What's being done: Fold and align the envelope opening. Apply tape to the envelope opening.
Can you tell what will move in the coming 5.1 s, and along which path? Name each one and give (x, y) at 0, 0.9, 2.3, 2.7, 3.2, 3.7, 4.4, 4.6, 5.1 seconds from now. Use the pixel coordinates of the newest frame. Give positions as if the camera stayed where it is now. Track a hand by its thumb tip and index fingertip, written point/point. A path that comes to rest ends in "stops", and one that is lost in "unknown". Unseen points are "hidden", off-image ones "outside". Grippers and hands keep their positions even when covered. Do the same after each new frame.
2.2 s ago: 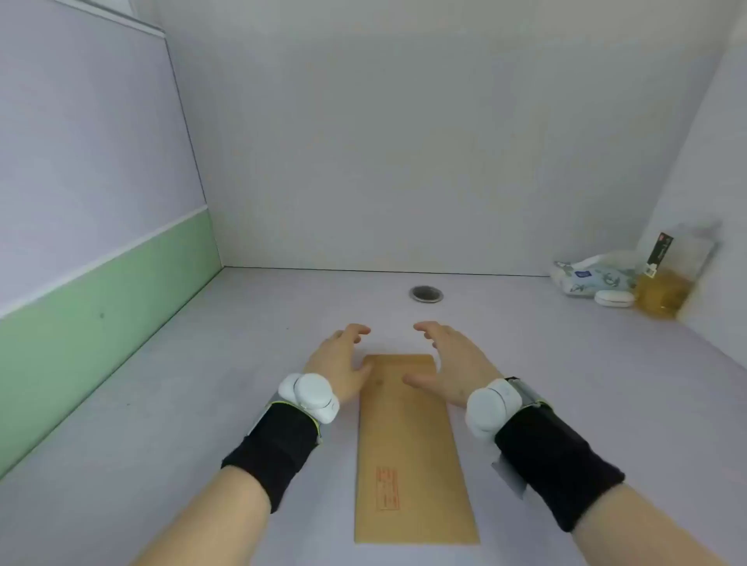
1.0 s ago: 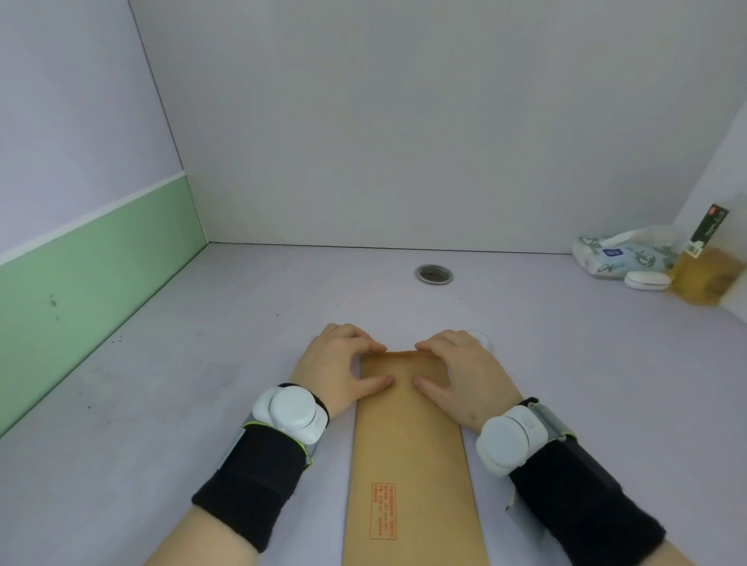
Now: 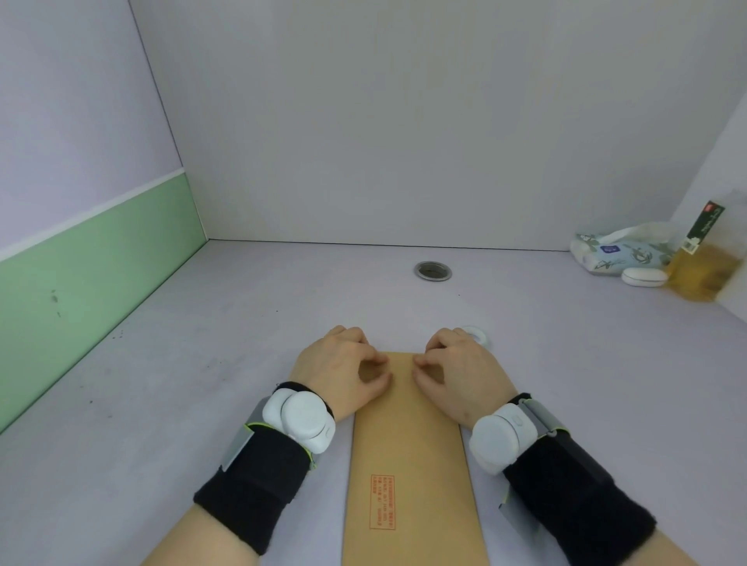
small roll of clear tape: (477, 336) (477, 336) (431, 326) (408, 334) (411, 331) (411, 331) (421, 339) (422, 341) (417, 336)
left hand: (393, 365)/(391, 353) (391, 370)/(380, 355) (402, 352)/(398, 298) (404, 345)/(403, 308) (400, 343)/(396, 320) (392, 336)/(398, 329) (386, 338)/(392, 342) (385, 339)/(391, 344) (373, 332)/(378, 337)
right hand: (411, 363)/(411, 362) (416, 357)/(430, 369) (433, 342)/(427, 333) (413, 350)/(406, 343) (412, 350)/(408, 342) (414, 346)/(409, 339) (407, 349)/(425, 349) (405, 345)/(426, 352) (394, 330)/(425, 345)

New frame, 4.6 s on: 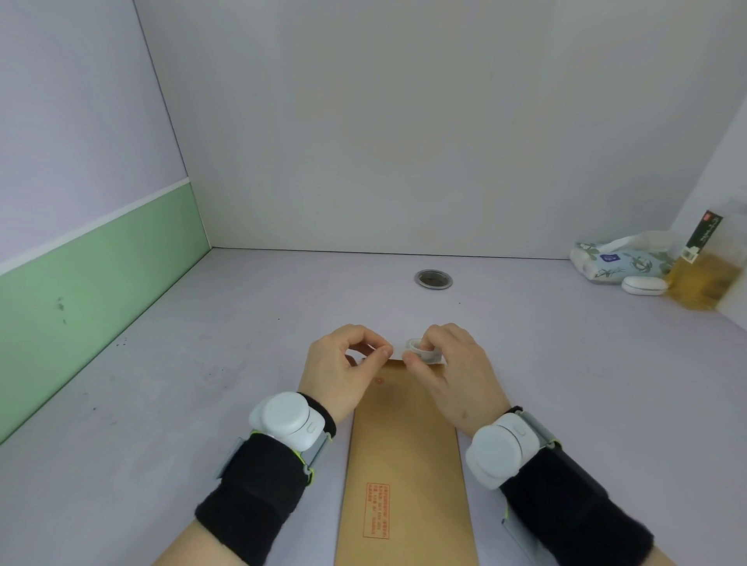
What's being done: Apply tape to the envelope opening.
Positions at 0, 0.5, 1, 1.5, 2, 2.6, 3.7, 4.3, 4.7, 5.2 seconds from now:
small roll of clear tape: (423, 349) (417, 344) (411, 347) (407, 351) (402, 352) (407, 347) (410, 352) (403, 349) (395, 353) (391, 355)
left hand: (385, 347)/(391, 352) (373, 340)/(378, 345) (365, 350)/(366, 356) (364, 358)/(367, 364) (355, 344)/(370, 342) (366, 343)/(378, 340) (364, 349)/(366, 357) (362, 351)/(362, 358) (362, 356)/(359, 362) (364, 359)/(356, 365)
right hand: (405, 353)/(426, 360) (394, 338)/(425, 353) (386, 339)/(414, 355) (385, 352)/(415, 360) (378, 350)/(408, 361) (381, 337)/(408, 357) (381, 344)/(412, 359) (380, 348)/(407, 354) (372, 352)/(401, 351) (373, 356)/(398, 350)

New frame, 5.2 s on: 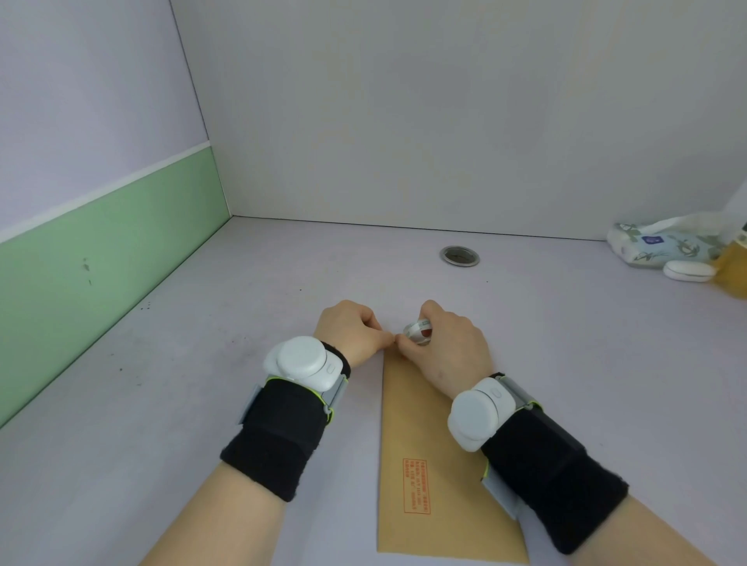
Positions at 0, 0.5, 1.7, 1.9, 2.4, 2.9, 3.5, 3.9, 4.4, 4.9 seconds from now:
small roll of clear tape: (418, 331) (416, 330) (424, 324) (429, 327) (444, 329) stops
left hand: (389, 334)/(381, 339) (383, 335)/(384, 335) (387, 330)/(387, 329) (387, 330)/(387, 330) (384, 329)/(385, 329) (385, 331)/(384, 326) (387, 329)/(393, 327) (382, 330)/(398, 336) (380, 331)/(395, 330) (393, 340)/(402, 341)
right hand: (398, 331)/(425, 327) (397, 334)/(423, 326) (401, 318)/(425, 327) (405, 322)/(429, 331) (429, 320)/(453, 325) (423, 323)/(444, 321) (425, 330)/(445, 329) stops

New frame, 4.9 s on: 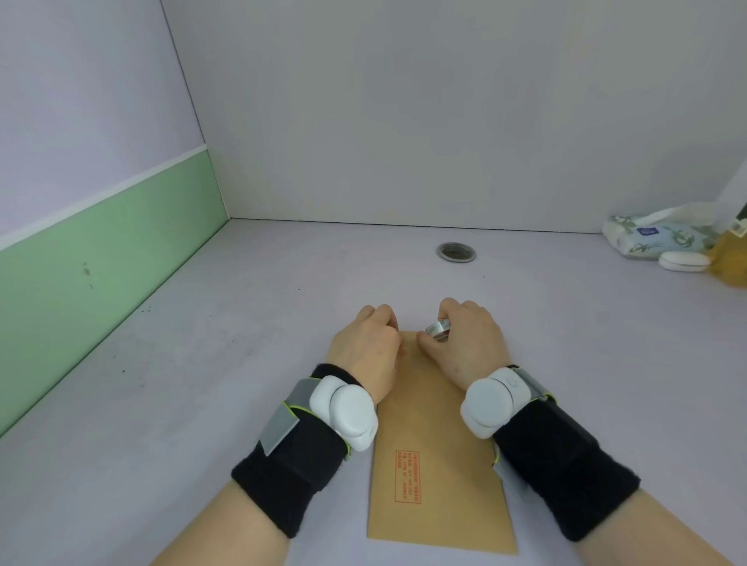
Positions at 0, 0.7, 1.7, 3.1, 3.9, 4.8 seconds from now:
brown paper envelope: (434, 425) (437, 422) (432, 422) (431, 422) (410, 415) (411, 412)
small roll of clear tape: (439, 329) (453, 328) (476, 322) (469, 325) (472, 327) (484, 324)
left hand: (389, 336)/(400, 337) (391, 337)/(408, 326) (393, 337)/(405, 323) (409, 348)/(422, 318) (403, 340)/(414, 319) (404, 349)/(415, 319)
right hand: (420, 329)/(441, 323) (429, 323)/(448, 338) (453, 322)/(478, 331) (454, 324)/(473, 325) (446, 324)/(474, 341) (448, 325)/(475, 334)

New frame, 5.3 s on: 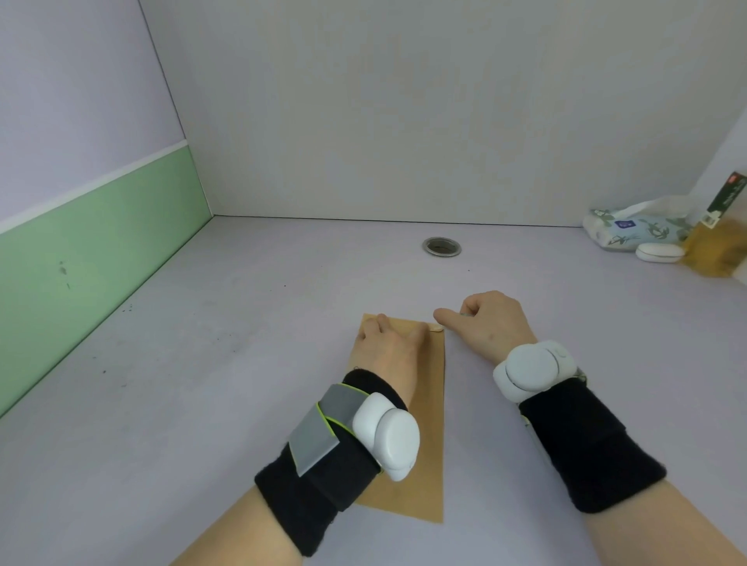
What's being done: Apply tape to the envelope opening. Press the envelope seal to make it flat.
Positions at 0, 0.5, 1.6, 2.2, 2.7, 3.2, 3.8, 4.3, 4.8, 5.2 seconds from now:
brown paper envelope: (398, 405) (397, 405) (394, 408) (404, 420) (399, 426) (389, 432) (390, 431) (404, 430) stops
small roll of clear tape: hidden hidden (468, 313) (467, 317) (462, 317) (459, 321) (446, 328) (437, 328) (462, 317) (459, 315)
left hand: (397, 347)/(418, 315) (400, 345)/(431, 315) (400, 319)/(408, 294) (420, 316)/(422, 323) (419, 313)/(412, 330) (414, 320)/(413, 333) (416, 323)/(417, 335) (418, 321)/(419, 331) (413, 328)/(418, 336) (400, 321)/(418, 323)
right hand: (441, 313)/(476, 323) (448, 314)/(477, 322) (434, 307)/(450, 324) (441, 310)/(444, 325) (430, 315)/(439, 328) (427, 324)/(430, 332) (425, 330)/(432, 334) (424, 328)/(432, 336) (457, 314)/(465, 325) (446, 319)/(446, 302)

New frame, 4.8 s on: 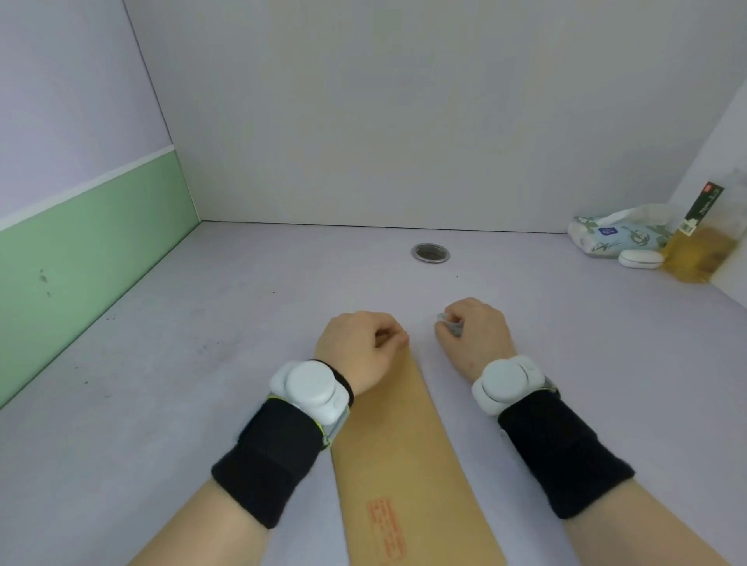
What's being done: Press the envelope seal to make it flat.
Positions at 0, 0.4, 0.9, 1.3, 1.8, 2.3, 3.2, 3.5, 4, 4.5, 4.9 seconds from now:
brown paper envelope: (394, 449) (394, 444) (403, 430) (410, 419) (405, 422) (407, 416) (412, 423) (403, 425) (415, 415) (409, 412) (400, 415)
left hand: (402, 336)/(407, 344) (389, 328)/(407, 331) (399, 316)/(398, 301) (405, 316)/(384, 293) (404, 318)/(395, 305) (390, 312)/(391, 298) (386, 324)/(385, 303) (408, 325)/(381, 300) (384, 319)/(377, 324) (362, 311)/(373, 321) (358, 314)/(360, 327)
right hand: (445, 321)/(454, 332) (434, 326)/(435, 310) (411, 325)/(414, 336) (415, 311)/(413, 326) (406, 317)/(407, 327) (420, 320)/(410, 321) (418, 323)/(414, 330) (410, 324)/(408, 332) (425, 319)/(427, 328) (434, 317)/(421, 325) (438, 323)/(429, 326)

